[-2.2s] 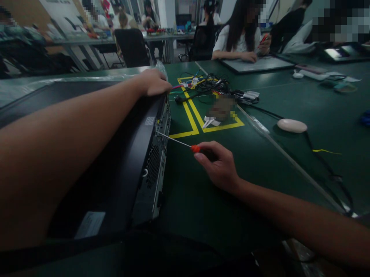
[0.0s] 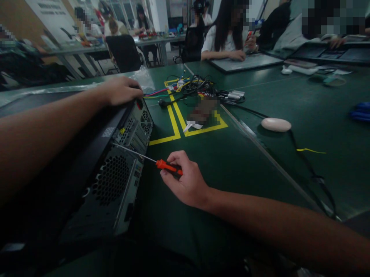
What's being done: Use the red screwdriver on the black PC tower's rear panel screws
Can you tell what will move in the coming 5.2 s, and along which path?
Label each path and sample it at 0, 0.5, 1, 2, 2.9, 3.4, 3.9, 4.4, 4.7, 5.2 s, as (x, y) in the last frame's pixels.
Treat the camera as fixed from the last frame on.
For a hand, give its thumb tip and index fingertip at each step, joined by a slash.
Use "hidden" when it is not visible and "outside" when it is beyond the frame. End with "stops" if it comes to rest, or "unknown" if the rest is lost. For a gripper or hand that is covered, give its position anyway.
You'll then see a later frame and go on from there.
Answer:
left hand: (145, 94)/(142, 97) (144, 93)/(142, 96) (141, 90)/(137, 92) stops
right hand: (164, 172)/(168, 165) (162, 174)/(169, 168) (164, 173)/(170, 168) (172, 167)/(174, 163) (171, 169)/(174, 164) (169, 170)/(173, 164) (169, 171)/(172, 165) (170, 169)/(172, 165) (169, 166)/(170, 165) (170, 170)/(172, 164)

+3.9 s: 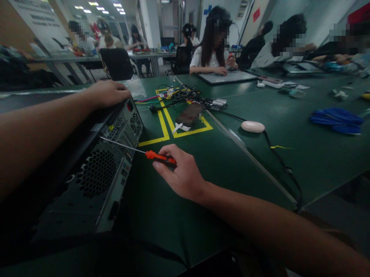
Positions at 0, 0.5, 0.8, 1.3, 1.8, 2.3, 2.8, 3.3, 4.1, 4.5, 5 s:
red and black screwdriver: (150, 155) (150, 154) (150, 154) (150, 154) (150, 154) (149, 155) (149, 155) (150, 154) (148, 160) stops
right hand: (156, 163)/(159, 159) (156, 162)/(158, 158) (156, 159)/(156, 158) (156, 163)/(159, 158) (156, 163)/(159, 158) (156, 164)/(158, 158) (155, 165)/(158, 158) (157, 157)/(154, 159) (149, 169)/(151, 165) stops

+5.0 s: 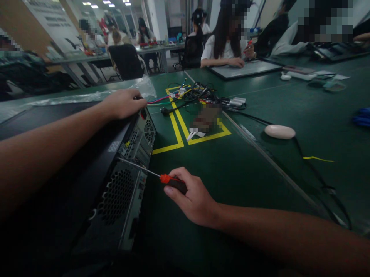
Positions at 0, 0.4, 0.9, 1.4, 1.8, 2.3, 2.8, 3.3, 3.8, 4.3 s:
red and black screwdriver: (164, 178) (165, 183) (167, 179) (168, 177) (169, 176) (170, 173) (169, 173) (169, 175) (172, 169) (171, 170)
right hand: (166, 189)/(168, 183) (166, 192)/(166, 188) (168, 189)/(169, 181) (169, 187)/(172, 180) (172, 185)/(175, 179) (174, 182)/(176, 175) (174, 182)/(175, 173) (175, 183)/(176, 177) (178, 174)/(178, 170) (178, 174)/(177, 171)

